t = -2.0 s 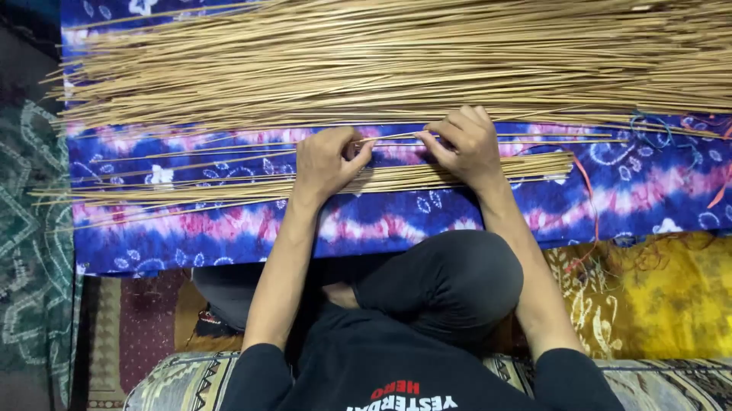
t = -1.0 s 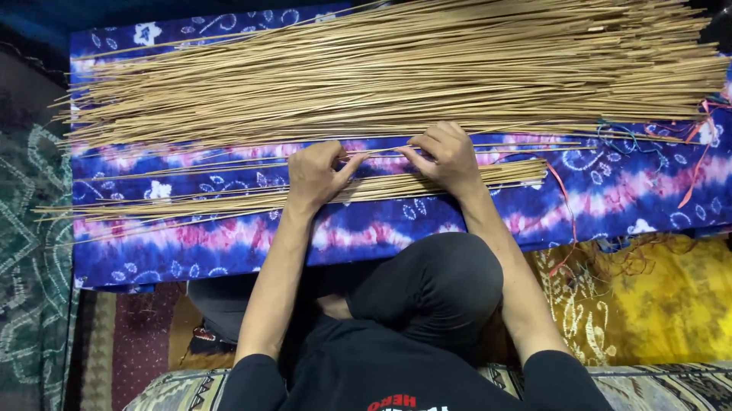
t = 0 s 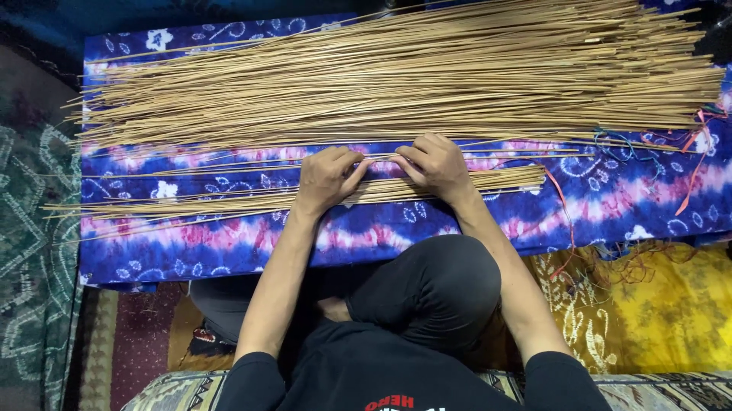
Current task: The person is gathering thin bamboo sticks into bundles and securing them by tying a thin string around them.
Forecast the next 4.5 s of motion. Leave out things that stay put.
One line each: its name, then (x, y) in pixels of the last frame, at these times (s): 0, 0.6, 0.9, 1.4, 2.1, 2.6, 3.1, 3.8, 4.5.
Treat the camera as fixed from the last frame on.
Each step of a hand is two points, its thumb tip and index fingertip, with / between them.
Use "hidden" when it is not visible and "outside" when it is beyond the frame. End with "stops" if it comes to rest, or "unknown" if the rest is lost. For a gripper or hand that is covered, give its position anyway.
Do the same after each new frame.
small bundle of bamboo sticks: (309, 199) (309, 199) (309, 199) (309, 199) (309, 199) (309, 199) (309, 199) (318, 203) (333, 203)
thin bamboo stick: (307, 164) (310, 162) (309, 164) (309, 168) (322, 171) (323, 177) (316, 168) hidden hidden
left hand: (366, 161)/(360, 163) (370, 157)/(373, 156) (366, 156)/(370, 157) (353, 157)/(359, 157) (375, 156)/(380, 155) (385, 157)/(386, 150) (353, 166)/(361, 160) (379, 205)/(386, 188) (399, 204)/(406, 189)
right hand: (395, 155)/(398, 153) (396, 154)/(393, 151) (402, 153)/(398, 152) (408, 152)/(405, 150) (421, 141)/(417, 141) (476, 116)/(471, 119) (465, 147)/(464, 147) (463, 180)/(458, 175) (477, 187)/(478, 183)

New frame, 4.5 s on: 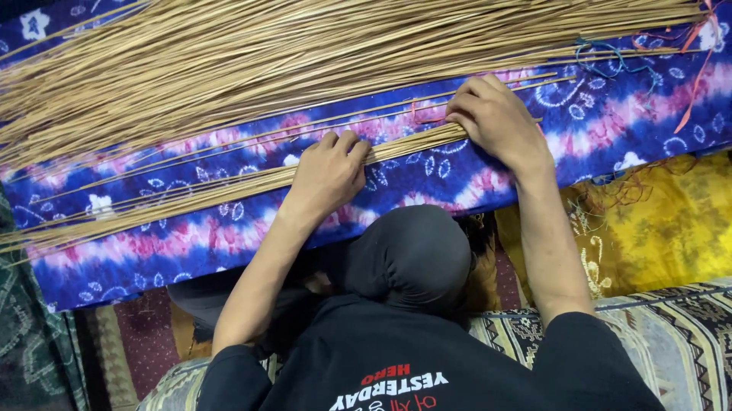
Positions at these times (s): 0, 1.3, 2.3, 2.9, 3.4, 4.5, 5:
small bundle of bamboo sticks: (280, 176) (270, 174) (260, 182) (289, 158) (291, 159) (267, 171) (305, 177)
left hand: (358, 160)/(361, 142) (374, 155)/(369, 135) (381, 153)/(378, 144) (409, 152)/(397, 138) (413, 132)/(404, 129) (417, 146)/(410, 143) (388, 156)/(381, 156)
right hand: (448, 117)/(449, 113) (508, 83)/(433, 88) (561, 83)/(502, 81) (564, 85)/(487, 84) (558, 94)/(486, 81) (425, 149)/(440, 141) (422, 129)/(451, 143)

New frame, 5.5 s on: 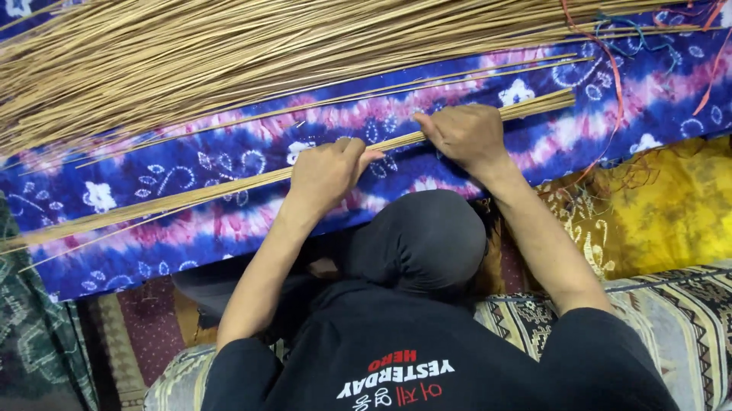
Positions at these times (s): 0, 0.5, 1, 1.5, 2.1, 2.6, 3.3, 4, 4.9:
small bundle of bamboo sticks: (297, 171) (295, 170) (295, 172) (292, 176) (277, 170) stops
thin bamboo stick: (309, 106) (309, 106) (309, 106) (309, 106) (309, 106) (294, 110) (293, 98) (279, 143) (253, 153)
left hand: (375, 153)/(355, 155) (346, 154)/(338, 139) (333, 159)/(327, 163) (334, 160)/(327, 169) (340, 141)/(340, 121) (333, 100)/(331, 95) (324, 102)/(335, 88) (343, 121)/(360, 103) (342, 123)/(356, 115)
right hand: (418, 118)/(446, 135) (416, 114)/(437, 123) (416, 120)/(442, 134) (418, 120)/(442, 134) (417, 81)/(416, 69) (413, 81)/(413, 74) (429, 72)/(409, 69) (397, 106)/(388, 102) (379, 106)/(377, 103)

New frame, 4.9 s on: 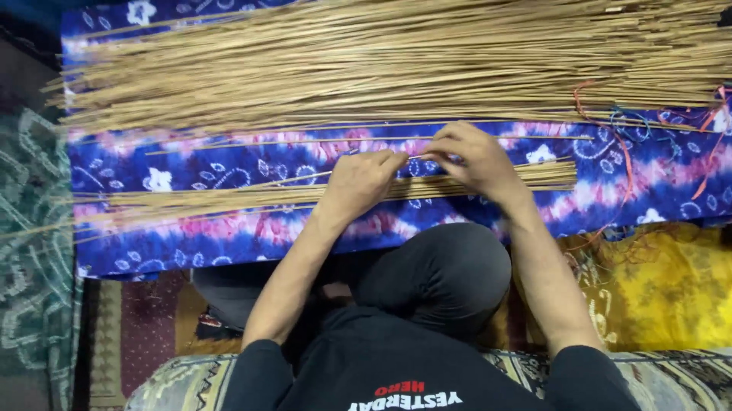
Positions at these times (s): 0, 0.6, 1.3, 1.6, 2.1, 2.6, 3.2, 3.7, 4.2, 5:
thin bamboo stick: (309, 176) (303, 173) (305, 167) (314, 165) (327, 170) (341, 170) (360, 160) (386, 162) (413, 156) (478, 153)
left hand: (392, 164)/(406, 159) (382, 164)/(393, 160) (375, 162)/(387, 158) (376, 165)/(385, 163) (379, 169)/(389, 168) (383, 168)/(391, 166) (374, 160)/(385, 160) (384, 165)/(393, 165) (372, 163)/(381, 157) (367, 164)/(373, 161)
right hand: (427, 155)/(426, 153) (421, 161)/(417, 151) (424, 159)/(417, 157) (413, 165)/(407, 161) (412, 167)/(407, 165) (412, 169)/(408, 167) (417, 162)/(409, 161) (409, 164)/(401, 164) (426, 159)/(421, 160) (420, 161)/(414, 162)

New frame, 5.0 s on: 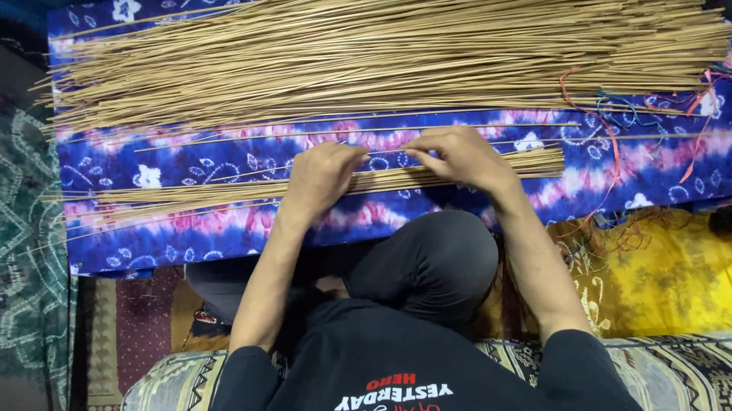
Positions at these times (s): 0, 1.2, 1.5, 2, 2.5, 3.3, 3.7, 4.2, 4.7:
thin bamboo stick: (469, 144) (517, 147) (532, 146) (532, 139) (524, 135) (489, 142) (478, 144) (458, 138) (424, 138)
left hand: (359, 157)/(365, 154) (362, 163)/(367, 163) (356, 164)/(361, 162) (351, 159)/(358, 157) (284, 124)/(287, 120) (297, 135)/(309, 125) (292, 128)/(302, 118) (333, 139)/(342, 134) (293, 134)/(301, 125)
right hand: (412, 154)/(406, 154) (402, 161)/(395, 159) (401, 161)/(396, 162) (401, 155)/(398, 159) (364, 133)/(362, 140) (366, 146)/(356, 148) (369, 144)/(361, 147) (367, 148)/(369, 156) (369, 143)/(382, 152)

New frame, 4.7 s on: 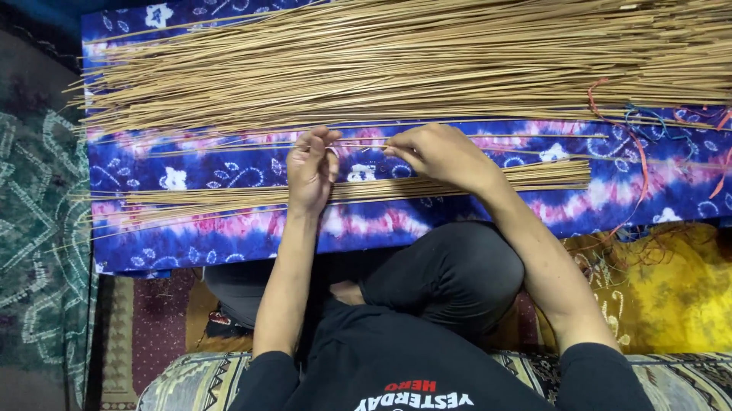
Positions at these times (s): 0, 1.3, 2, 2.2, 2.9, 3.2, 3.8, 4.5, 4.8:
thin bamboo stick: (446, 147) (389, 148) (372, 143) (371, 149) (362, 156) (357, 162) (357, 154) (359, 161) (358, 160)
left hand: (315, 138)/(323, 130) (357, 147)/(364, 139) (352, 144)/(357, 132) (368, 148)/(372, 134) (365, 156)/(367, 139) (372, 163)/(375, 143) (361, 153)/(362, 138) (373, 162)/(374, 145) (376, 165)/(373, 148)
right hand: (392, 150)/(405, 160) (406, 150)/(407, 160) (409, 147)/(418, 159) (405, 149)/(417, 160) (414, 149)/(415, 158) (409, 156)/(415, 168) (417, 152)/(415, 160) (420, 159)/(423, 174) (418, 159)/(414, 169)

